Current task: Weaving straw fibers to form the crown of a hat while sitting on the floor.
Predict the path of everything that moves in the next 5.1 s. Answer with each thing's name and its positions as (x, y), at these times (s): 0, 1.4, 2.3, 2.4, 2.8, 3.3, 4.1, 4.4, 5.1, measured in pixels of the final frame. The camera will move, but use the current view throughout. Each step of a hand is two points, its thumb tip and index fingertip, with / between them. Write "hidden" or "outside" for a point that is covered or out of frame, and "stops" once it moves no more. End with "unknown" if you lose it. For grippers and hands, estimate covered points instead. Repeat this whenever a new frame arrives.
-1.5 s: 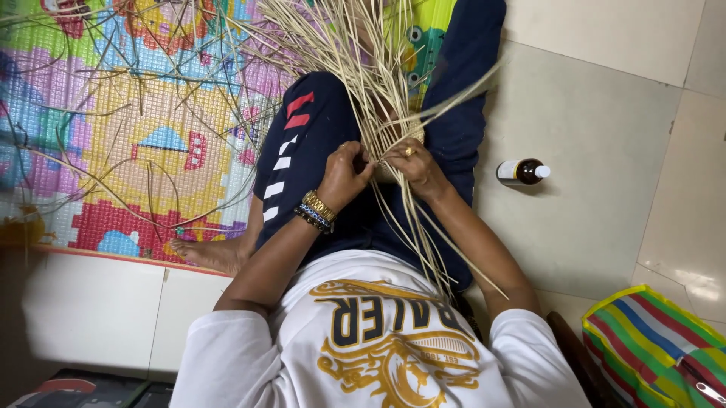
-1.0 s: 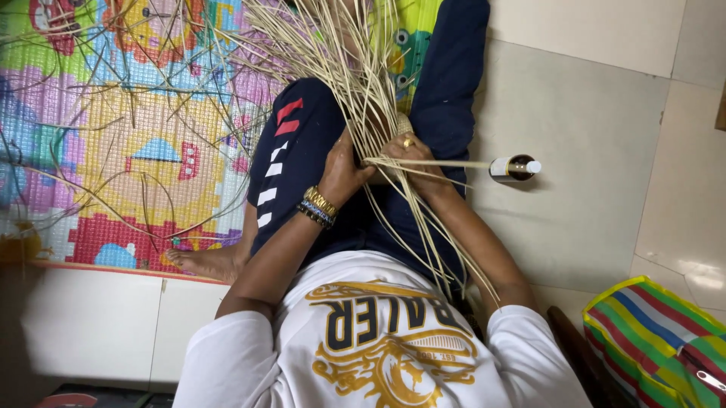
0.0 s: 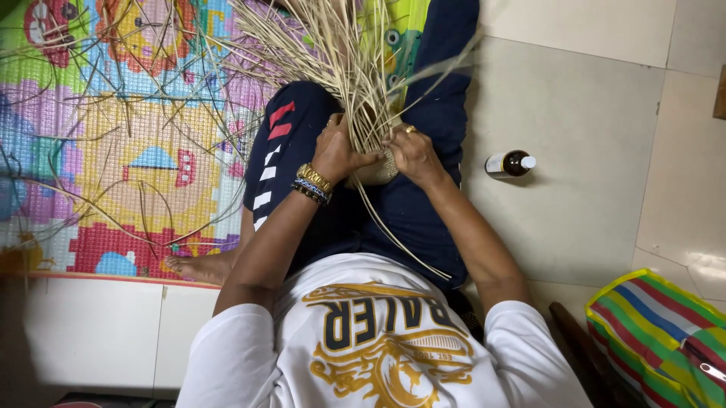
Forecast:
left hand: (382, 159)/(357, 119) (383, 155)/(367, 117) (382, 159)/(369, 117) (383, 161)/(372, 118) (387, 155)/(387, 131) (385, 162)/(380, 120) (387, 158)/(378, 118) (388, 154)/(382, 137) (387, 150)/(381, 135)
right hand: (383, 139)/(387, 144) (379, 152)/(384, 148) (381, 151)/(377, 154) (384, 145)/(382, 148) (392, 147)/(390, 141) (382, 154)/(387, 148) (389, 146)/(390, 137) (413, 139)/(411, 133) (406, 142)/(405, 136)

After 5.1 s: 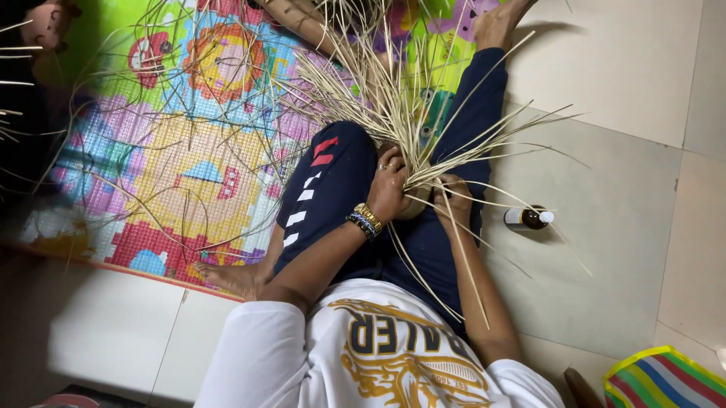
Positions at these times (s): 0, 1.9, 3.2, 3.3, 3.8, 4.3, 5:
partly woven straw hat crown with loose fibers: (414, 187) (402, 187) (409, 181) (408, 180) (407, 178) (402, 175) (400, 172)
left hand: (416, 189)/(412, 174) (435, 257)/(444, 230) (388, 199)/(395, 194) (388, 202)/(394, 194) (385, 196)/(392, 194) (387, 201)/(392, 191) (388, 199)/(393, 187)
right hand: (433, 184)/(433, 179) (406, 209)/(404, 162) (394, 205)/(392, 201) (393, 203)/(392, 200) (396, 201)/(394, 198) (393, 203)/(392, 199) (395, 190)/(393, 187)

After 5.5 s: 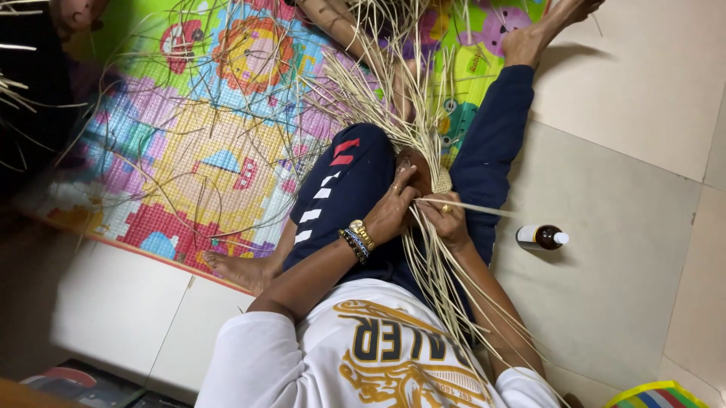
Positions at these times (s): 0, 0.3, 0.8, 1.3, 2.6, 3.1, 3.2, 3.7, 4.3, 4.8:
left hand: (412, 211)/(415, 196) (412, 207)/(418, 199) (419, 210)/(417, 200) (425, 212)/(419, 199) (425, 205)/(420, 193) (428, 202)/(424, 195) (430, 203)/(424, 193) (428, 196)/(423, 191) (412, 148)/(392, 141) (447, 244)/(457, 213)
right hand: (418, 203)/(417, 204) (417, 213)/(419, 212) (421, 214)/(422, 213) (422, 207)/(422, 205) (430, 218)/(430, 206) (430, 210)/(427, 206) (429, 218)/(429, 211) (416, 231)/(422, 204) (421, 312)/(427, 313) (491, 349)/(464, 359)

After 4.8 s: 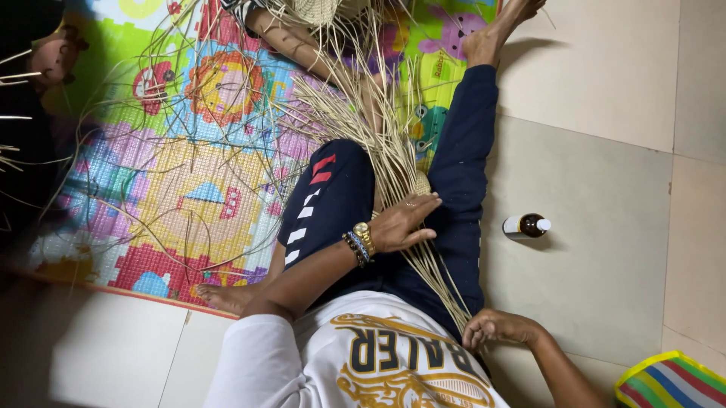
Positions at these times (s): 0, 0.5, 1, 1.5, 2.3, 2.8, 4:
left hand: (432, 235)/(439, 205) (433, 256)/(436, 212) (433, 238)/(427, 220) (433, 266)/(433, 221) (431, 264)/(433, 226) (432, 260)/(435, 228) (376, 208)/(374, 205)
right hand: (488, 333)/(465, 348) (481, 203)/(455, 206) (431, 180)/(435, 171) (425, 186)/(421, 181) (414, 202)/(415, 194) (419, 195)/(425, 195) (412, 171)/(407, 168)

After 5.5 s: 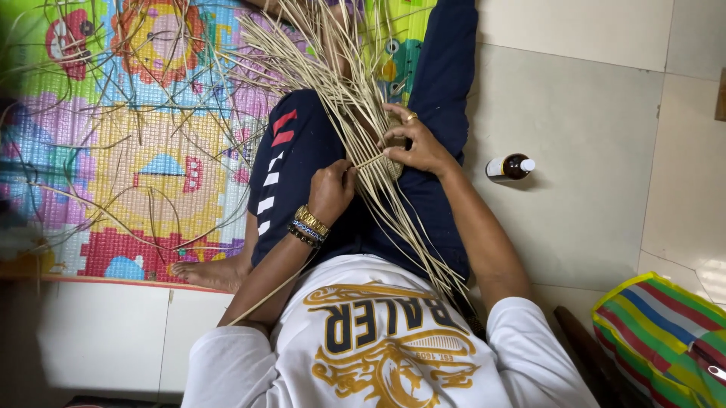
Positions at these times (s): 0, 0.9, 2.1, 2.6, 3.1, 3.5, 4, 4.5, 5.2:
left hand: (353, 171)/(352, 169) (353, 172)/(352, 170) (354, 175)/(354, 169) (353, 176)/(353, 171) (371, 205)/(373, 209) (376, 207)/(378, 210) (377, 208)/(380, 211) (363, 187)/(359, 185) (355, 175)/(356, 169)
right hand: (382, 153)/(383, 143) (382, 139)/(384, 138) (398, 169)/(396, 172) (368, 165)/(360, 161) (371, 189)/(371, 185) (373, 186)/(381, 185) (373, 188)/(378, 185) (350, 141)/(347, 144) (363, 166)/(355, 158)

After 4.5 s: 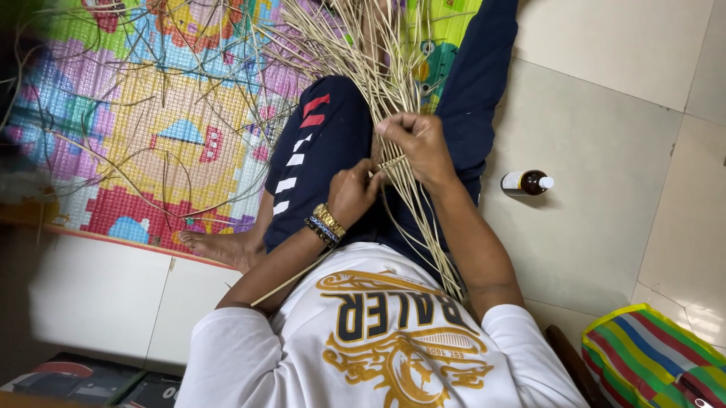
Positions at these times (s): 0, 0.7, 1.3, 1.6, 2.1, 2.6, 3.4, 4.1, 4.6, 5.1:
partly woven straw hat crown with loose fibers: (399, 159) (402, 144) (403, 146) (403, 140) (405, 138) (409, 139) (402, 136) stops
left hand: (381, 177)/(376, 174) (373, 165)/(375, 158) (371, 163)/(374, 158) (369, 160)/(371, 156) (326, 68)/(325, 70) (268, 135)/(265, 137) (369, 148)/(371, 144) (380, 159)/(375, 155) (380, 161)/(374, 155) (382, 161)/(373, 144)
right hand: (382, 127)/(378, 129) (384, 157)/(377, 146) (388, 168)/(382, 169) (386, 159)/(377, 160) (389, 167)/(384, 163) (385, 165)/(383, 161) (392, 171)/(387, 149) (379, 150)/(379, 139) (388, 149)/(381, 146) (393, 148)/(391, 148)

